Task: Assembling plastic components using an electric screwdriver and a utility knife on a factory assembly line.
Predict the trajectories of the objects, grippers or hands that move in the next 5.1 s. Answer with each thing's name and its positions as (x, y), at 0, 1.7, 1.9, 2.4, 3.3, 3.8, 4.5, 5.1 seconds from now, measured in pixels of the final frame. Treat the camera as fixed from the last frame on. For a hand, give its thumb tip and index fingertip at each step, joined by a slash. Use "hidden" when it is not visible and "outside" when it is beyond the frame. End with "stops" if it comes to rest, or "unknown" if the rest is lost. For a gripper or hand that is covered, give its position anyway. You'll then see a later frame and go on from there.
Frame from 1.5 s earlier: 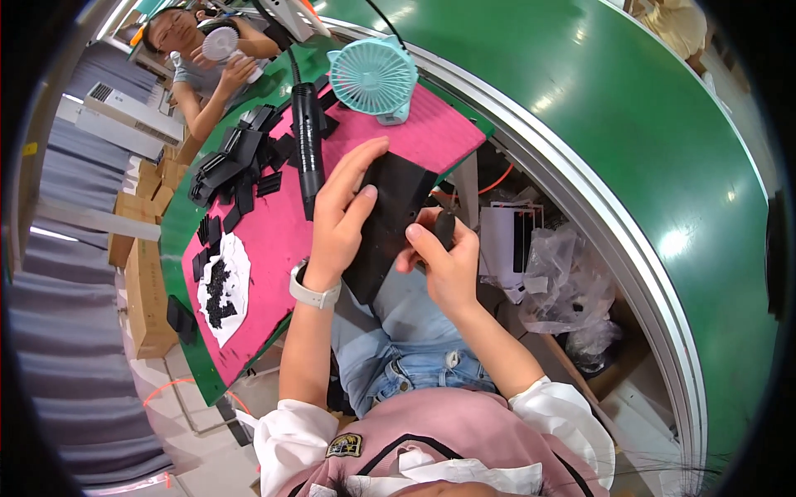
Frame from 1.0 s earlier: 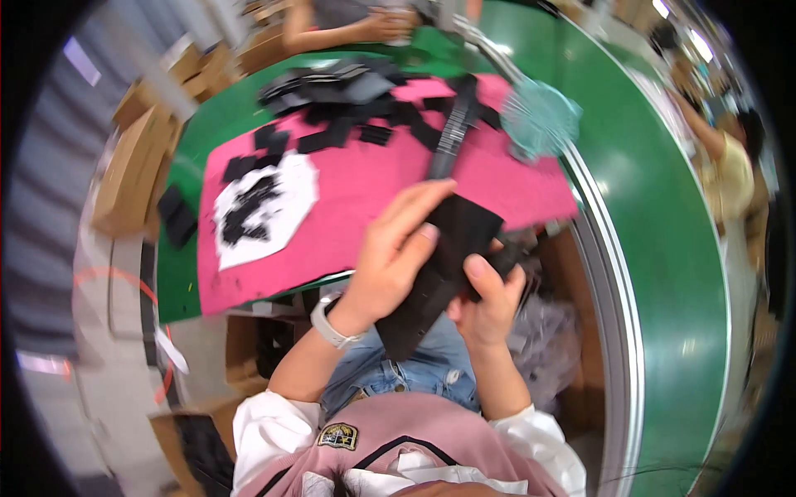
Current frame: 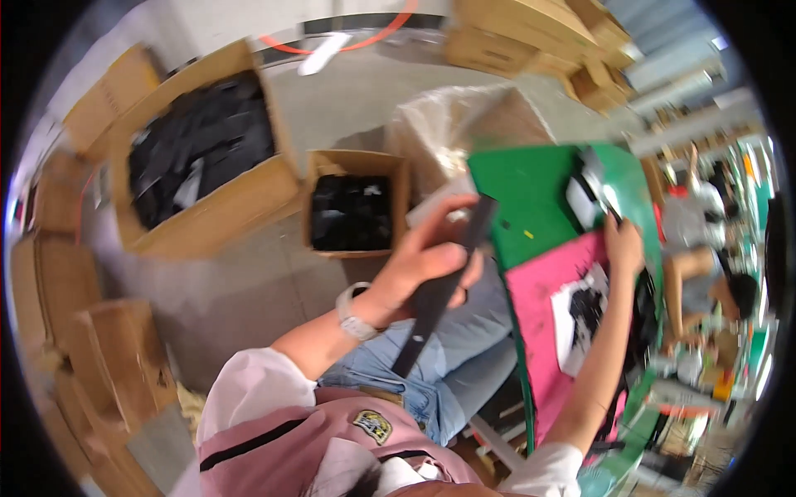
black electric screwdriver: (599, 447) (599, 447) (599, 447) (599, 447) (599, 447) (599, 447) (593, 448) (621, 439)
black plastic bracket base: hidden (649, 359) (646, 341) (621, 352) (615, 381) (605, 385) (584, 404) (584, 404)
small black cover plate: hidden hidden hidden hidden (613, 383) (605, 386) (591, 409) (591, 409)
left hand: (454, 244)/(488, 209) (644, 350)/(652, 347) (632, 350)/(636, 350) (631, 350)/(634, 335) (627, 382)/(628, 371) (622, 386)/(619, 378) (589, 314)/(592, 310) (617, 333)/(608, 333)
right hand: (614, 217)/(629, 226) (629, 370)/(651, 369) (634, 357)/(647, 353) (581, 401)/(615, 385) (606, 399)/(624, 392) (596, 400)/(615, 393) (600, 452)/(608, 456) (625, 441)/(633, 423)

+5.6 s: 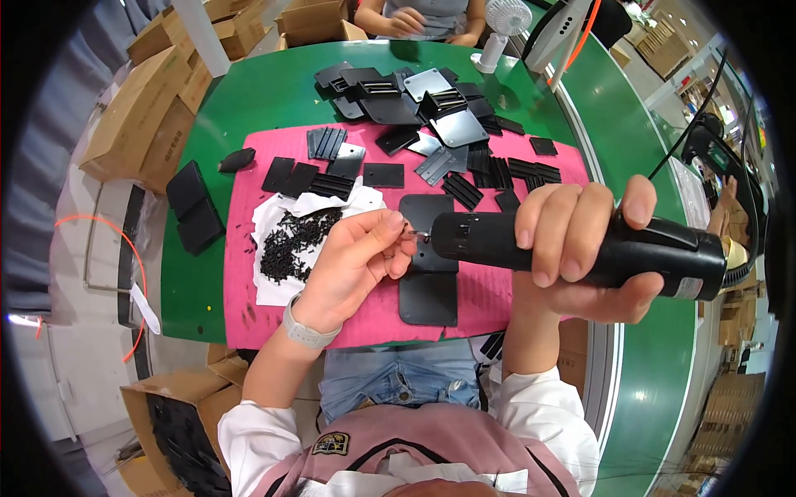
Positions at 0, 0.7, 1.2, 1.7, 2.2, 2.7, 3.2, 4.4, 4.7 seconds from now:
black electric screwdriver: (578, 248) (551, 236) (546, 235) (538, 270) (542, 256) (566, 210) (555, 210) (563, 237) (550, 236)
left hand: (391, 213)/(409, 233) (400, 232)/(406, 232) (390, 220)/(402, 232) (386, 216)/(405, 233) (383, 218)/(392, 223) (412, 261)/(408, 256) (417, 265)/(413, 260) (405, 253)/(403, 243) (401, 256)/(409, 248)
right hand: (665, 309)/(645, 204) (635, 259)/(590, 184) (629, 240)/(589, 176) (582, 343)/(575, 244) (612, 298)/(584, 220) (574, 219)/(536, 166) (508, 224)/(506, 181) (650, 264)/(608, 192) (640, 253)/(594, 184)

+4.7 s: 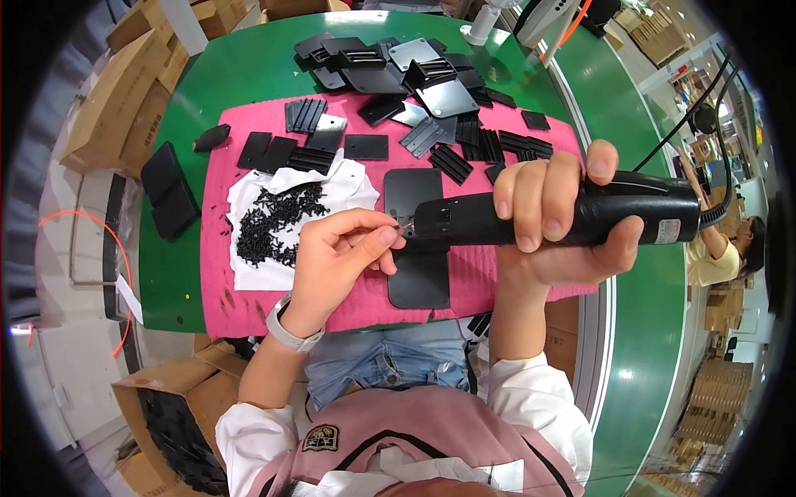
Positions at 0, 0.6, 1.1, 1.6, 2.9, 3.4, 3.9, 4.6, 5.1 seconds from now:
black electric screwdriver: (556, 214) (552, 197) (516, 180) (497, 165) (497, 191) (555, 180) (518, 161) stops
black plastic bracket base: (415, 241) (415, 241) (416, 243) (418, 244) (415, 270) (400, 231) (247, 311) hidden hidden
small black cover plate: (423, 242) (423, 242) (418, 238) (418, 241) hidden (410, 231) (232, 314) hidden hidden
left hand: (388, 233)/(395, 225) (407, 246)/(398, 206) (402, 239)/(388, 218) (402, 240)/(387, 223) (400, 240)/(388, 218) (394, 225)/(378, 211) (209, 328)/(211, 297) (151, 401)/(147, 395) (337, 70)/(317, 74)
right hand: (651, 237)/(604, 159) (628, 192)/(569, 134) (430, 212)/(444, 160) (421, 201)/(431, 156) (389, 240)/(409, 166) (513, 177)/(516, 145) (499, 146)/(514, 121) (502, 150)/(518, 134) (500, 165)/(532, 139)

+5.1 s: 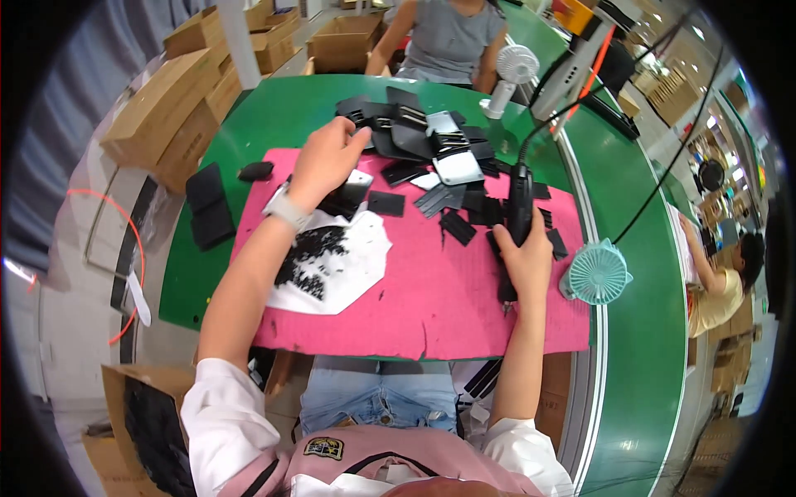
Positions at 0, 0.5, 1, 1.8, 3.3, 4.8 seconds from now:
black electric screwdriver: (515, 230) (514, 230) (533, 236) (533, 236) (533, 236) (540, 296)
black plastic bracket base: (404, 127) (413, 135) (403, 143) (424, 305) (413, 307) (413, 307)
small black cover plate: (458, 227) (458, 227) (453, 220) (437, 272) (422, 304) (422, 304)
left hand: (367, 132)/(350, 132) (402, 113)/(389, 113) (405, 128)/(387, 120) (412, 296)/(412, 260) (364, 266)/(358, 257) (389, 307)/(396, 305)
right hand: (500, 228)/(531, 205) (497, 230)/(531, 208) (451, 232)/(461, 212) (453, 268)/(441, 240) (471, 289)/(496, 259) (636, 321)/(579, 238)

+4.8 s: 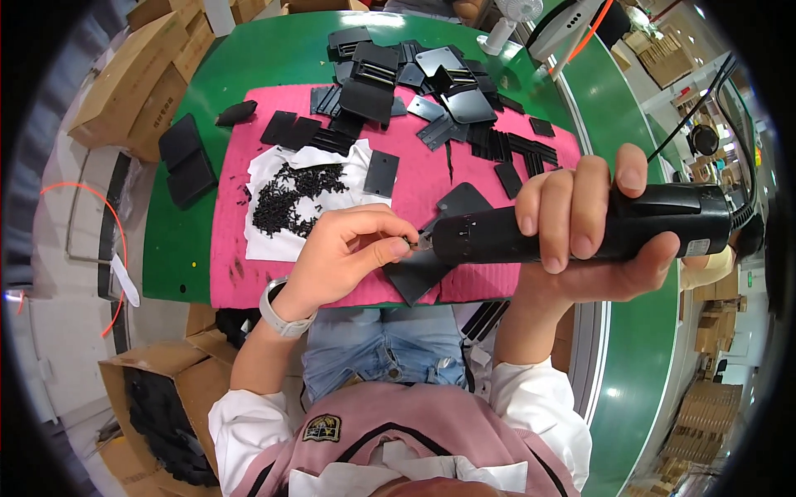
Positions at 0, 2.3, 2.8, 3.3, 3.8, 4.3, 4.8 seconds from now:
black electric screwdriver: (578, 230) (572, 205) (587, 231) (581, 239) (581, 242) (581, 267) (575, 266)
black plastic bracket base: (432, 246) (432, 246) (432, 246) (432, 246) (452, 239) stops
left hand: (405, 246)/(411, 243) (410, 196)/(415, 189) (426, 228)/(431, 218) (430, 239)/(434, 227) (446, 263)/(440, 252) (447, 276)/(452, 218) (446, 275)/(455, 222)
right hand: (684, 259)/(637, 168) (610, 218)/(569, 161) (663, 264)/(634, 199) (649, 267)/(620, 209) (644, 233)/(613, 191) (612, 285)/(581, 229) (588, 292)/(577, 228)

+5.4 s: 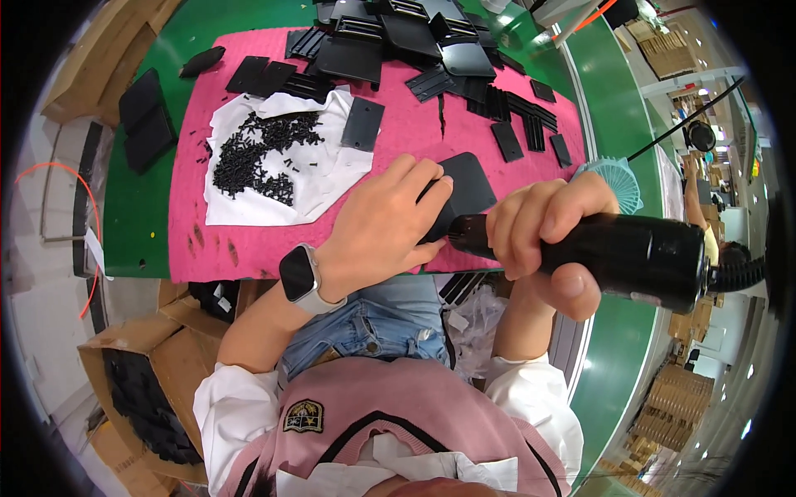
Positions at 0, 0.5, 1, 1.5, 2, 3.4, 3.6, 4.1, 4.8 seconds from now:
black electric screwdriver: (578, 251) (615, 249) (508, 151) (515, 147) (536, 153) stops
black plastic bracket base: (438, 209) (408, 196) hidden hidden hidden hidden hidden hidden hidden
black plastic bracket base: (408, 22) (408, 22) (408, 22) (408, 22) (401, 17) (278, 43) (310, 59) (361, 128) (392, 188)
small black cover plate: (362, 124) (362, 124) (362, 124) (362, 124) (362, 124) (359, 121) (395, 115) (376, 121) (401, 182)
left hand: (430, 240)/(448, 185) (414, 240)/(411, 198) (144, 417)/(141, 423) (81, 288)/(71, 288) (308, 24)/(309, 14) (276, 30)/(285, 30) (298, 40)/(314, 43) (358, 102)/(370, 106) (281, 142)/(272, 133)
right hand: (561, 308)/(554, 232) (654, 241)/(630, 201) (495, 109)/(499, 101) (504, 130)/(551, 119) (412, 50)/(417, 26) (348, 127)/(386, 104) (387, 117)/(410, 103) (384, 151)/(394, 121) (479, 171)/(492, 158)

